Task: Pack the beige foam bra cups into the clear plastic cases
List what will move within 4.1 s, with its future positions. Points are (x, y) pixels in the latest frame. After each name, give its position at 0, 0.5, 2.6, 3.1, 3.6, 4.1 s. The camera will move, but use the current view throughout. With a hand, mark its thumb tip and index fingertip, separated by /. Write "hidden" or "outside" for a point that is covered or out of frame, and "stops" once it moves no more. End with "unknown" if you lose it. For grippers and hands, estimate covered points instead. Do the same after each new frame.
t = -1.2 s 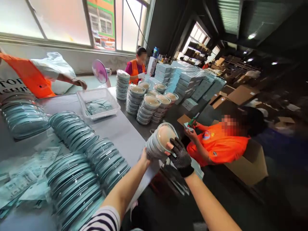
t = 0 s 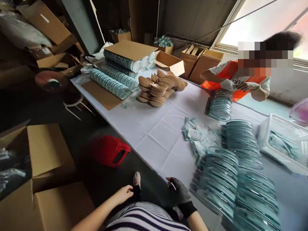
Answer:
bunch of beige foam bra cups: (152, 97) (152, 97) (140, 114) (148, 110) (147, 115) (145, 118)
left hand: (138, 196)/(137, 192) (127, 144)/(129, 142) (133, 102)/(134, 106) (140, 100)/(142, 98) (135, 107)/(135, 102) (134, 112)/(134, 112)
right hand: (171, 185)/(166, 182) (146, 151)/(144, 150) (149, 109)/(151, 112) unknown

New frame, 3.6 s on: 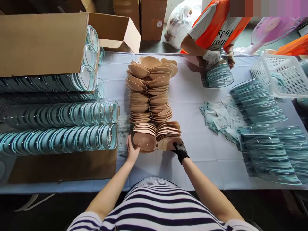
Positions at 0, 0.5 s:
left hand: (139, 145)/(130, 136) (142, 151)/(139, 146)

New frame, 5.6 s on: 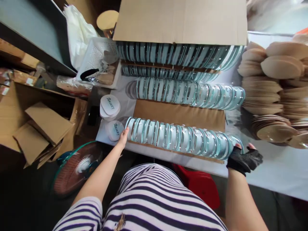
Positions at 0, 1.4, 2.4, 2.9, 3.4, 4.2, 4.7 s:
left hand: (127, 127)/(129, 125) (129, 120)/(132, 115) (136, 128)/(138, 123) (146, 135)/(148, 126) stops
right hand: (237, 143)/(245, 139) (128, 146)/(132, 143) (139, 146)/(141, 144) (151, 124)/(153, 123) (149, 148)/(150, 149) (150, 133)/(152, 131) (150, 147)/(150, 145)

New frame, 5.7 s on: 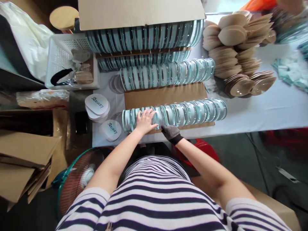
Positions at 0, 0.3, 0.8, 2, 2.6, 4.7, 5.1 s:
left hand: (157, 124)/(155, 112) (156, 124)/(155, 112) (167, 122)/(166, 111) (177, 121)/(176, 111) (176, 122)/(176, 111) (187, 121)/(186, 111) (196, 121)/(196, 108)
right hand: (162, 128)/(161, 128) (160, 133)/(159, 131) (165, 109)/(165, 107) (177, 107)/(176, 106) (178, 132)/(176, 131) (188, 130)/(184, 129) (203, 110)/(201, 108)

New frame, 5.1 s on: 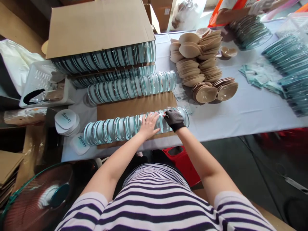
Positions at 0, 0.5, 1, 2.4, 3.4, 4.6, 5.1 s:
left hand: (158, 130)/(157, 117) (161, 128)/(159, 117) (161, 128)/(160, 118) (171, 126)/(170, 115) (179, 124)/(177, 112) (135, 132)/(132, 123) (79, 155)/(77, 153)
right hand: (164, 119)/(164, 117) (161, 119)/(160, 118) (167, 137)/(166, 136) (178, 132)/(176, 132) (177, 113)/(175, 110) unknown

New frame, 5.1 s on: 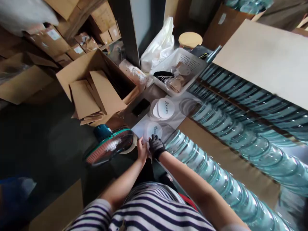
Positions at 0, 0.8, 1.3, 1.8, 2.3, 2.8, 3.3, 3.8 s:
small stack of white printed label cards: (154, 131) (154, 131) (154, 133) (180, 136) (286, 212) outside outside outside
left hand: (145, 142)/(144, 137) (149, 128)/(147, 122) (151, 129)/(151, 130) (169, 139)/(169, 133) (265, 207)/(256, 192) outside/(300, 221) (297, 230)/(293, 221) outside/(295, 224)
right hand: (151, 146)/(149, 139) (150, 152)/(151, 140) (152, 155)/(151, 142) (181, 150)/(200, 141) (275, 229)/(294, 224) outside outside outside

